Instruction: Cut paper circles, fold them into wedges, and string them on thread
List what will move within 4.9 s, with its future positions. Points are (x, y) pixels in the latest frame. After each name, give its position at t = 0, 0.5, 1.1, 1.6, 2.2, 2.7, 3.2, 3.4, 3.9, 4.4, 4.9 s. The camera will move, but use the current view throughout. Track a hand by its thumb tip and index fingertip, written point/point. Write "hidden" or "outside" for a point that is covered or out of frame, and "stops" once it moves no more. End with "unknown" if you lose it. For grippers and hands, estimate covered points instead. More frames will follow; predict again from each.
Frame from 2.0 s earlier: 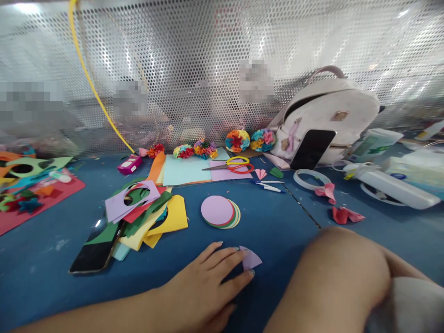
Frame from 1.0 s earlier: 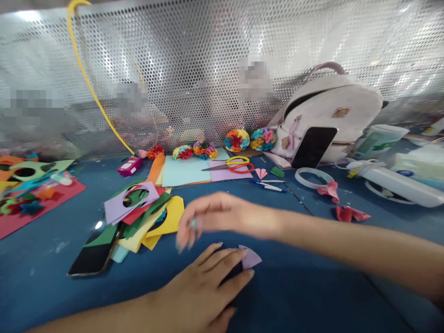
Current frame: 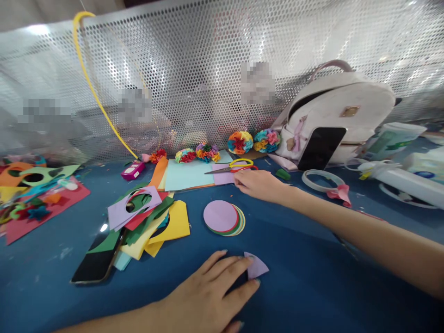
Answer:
thin silver needle: hidden (251, 210) (262, 247) (258, 257) (256, 255) (259, 256) (259, 256) (259, 253) (261, 255) (260, 258) hidden
left hand: (241, 324)/(257, 285) (226, 305)/(256, 274) (251, 269)/(254, 250) (248, 261)/(255, 266) (246, 258)/(255, 267) (253, 257)/(261, 264) (253, 258)/(255, 267) (249, 253)/(254, 267) (254, 260)/(252, 272) (266, 270)/(253, 260) (260, 275)/(253, 269)
right hand: (239, 184)/(238, 186) (244, 195)/(242, 194) (263, 239)/(265, 242) (266, 250)/(271, 260) (261, 247)/(269, 268) (265, 248)/(270, 269) (267, 249)/(268, 267) (265, 247)/(266, 265) (266, 248)/(262, 259) (265, 250)/(262, 262) (265, 252)/(264, 261)

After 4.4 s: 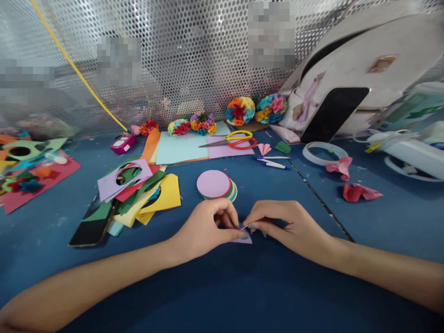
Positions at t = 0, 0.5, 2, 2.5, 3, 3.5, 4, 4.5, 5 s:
folded lilac paper wedge: (243, 237) (245, 230) (249, 234) (245, 221) (246, 220) (241, 215) stops
left hand: (249, 236)/(238, 228) (244, 241)/(237, 235) (242, 235)/(244, 239) (237, 232)/(243, 228) (235, 243)/(242, 230) (228, 236)/(236, 235) (230, 231)/(236, 234) (230, 234)/(237, 230) (227, 232)/(236, 229)
right hand: (250, 220)/(247, 230) (250, 221)/(248, 229) (249, 224)/(250, 235) (252, 218)/(256, 228) (253, 214)/(253, 220) (267, 239)/(242, 234) (272, 249)/(246, 245) (273, 249)/(247, 248) (262, 226)/(248, 231)

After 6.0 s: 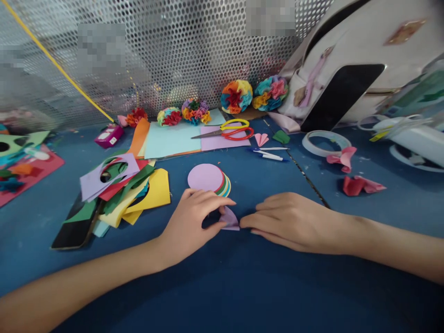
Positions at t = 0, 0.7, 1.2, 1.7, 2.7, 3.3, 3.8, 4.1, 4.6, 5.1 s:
folded lilac paper wedge: (230, 220) (230, 222) (229, 222) (229, 224) (223, 220) (217, 220) (219, 220) (221, 223) (219, 225) (222, 230)
thin silver needle: hidden hidden (245, 210) (234, 213) hidden (221, 204) (221, 207) (223, 208) (227, 211) (231, 214)
left hand: (222, 215)/(234, 207) (222, 216)/(232, 212) (221, 216)/(225, 219) (222, 214)/(229, 219) (219, 215)/(218, 217) (210, 204)/(215, 214) (213, 210)/(211, 217) (215, 213)/(215, 219) (216, 215)/(210, 222) (225, 223)/(212, 224)

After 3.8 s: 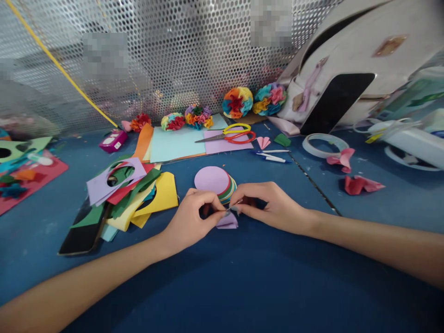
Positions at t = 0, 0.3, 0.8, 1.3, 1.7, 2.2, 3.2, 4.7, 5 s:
folded lilac paper wedge: (228, 221) (231, 223) (230, 225) (233, 230) (233, 220) (233, 226) (234, 221) (231, 210) (230, 207)
thin silver needle: (231, 207) (233, 209) (237, 211) (241, 214) (235, 210) (242, 214) hidden (266, 195) hidden
left hand: (222, 211)/(221, 218) (224, 214)/(224, 219) (226, 215)/(221, 223) (235, 224)/(223, 224) (232, 229)/(226, 220) (225, 222)/(226, 229) (226, 219)/(231, 222) (222, 210)/(226, 207) (218, 212)/(219, 210)
right hand: (234, 204)/(232, 209) (235, 206)/(233, 212) (236, 207)/(233, 211) (234, 218)/(233, 222) (236, 209)/(234, 216) (234, 215)/(233, 219) (236, 210)/(239, 216) (263, 164)/(266, 185) (253, 184)/(251, 201)

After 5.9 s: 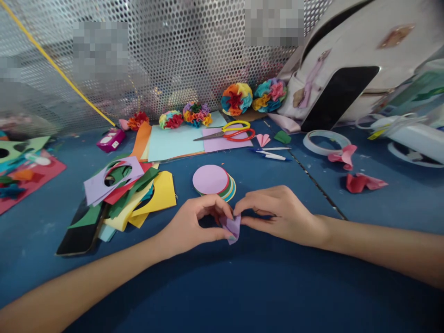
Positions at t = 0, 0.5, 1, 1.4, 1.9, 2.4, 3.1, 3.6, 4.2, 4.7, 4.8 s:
folded lilac paper wedge: (232, 228) (227, 220) (231, 223) (234, 225) (227, 225) (226, 223) (231, 225) (231, 230) (233, 234) stops
left hand: (237, 235)/(230, 220) (227, 215)/(223, 214) (227, 216)/(228, 220) (230, 218)/(233, 219) (223, 212)/(220, 214) (222, 211)/(219, 213) (228, 216)/(230, 213) (228, 211)/(224, 224) (230, 215)/(222, 226) (234, 220)/(224, 226) (235, 221)/(225, 227)
right hand: (237, 216)/(235, 216) (256, 186)/(235, 197) (248, 195)/(241, 216) (241, 196)/(233, 209) (232, 209)/(231, 210) (233, 210)/(231, 212) (234, 207)/(234, 210) (236, 207)/(235, 210) (236, 206)/(239, 211) (238, 207)/(237, 215) (237, 210)/(236, 218)

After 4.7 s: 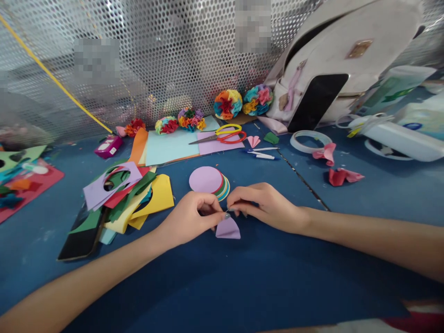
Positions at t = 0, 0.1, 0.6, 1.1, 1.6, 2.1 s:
right hand: (231, 204)/(231, 211) (230, 207)/(230, 215) (228, 213)/(228, 221) (231, 212)/(229, 218) (229, 215)/(229, 219) (231, 208)/(230, 214)

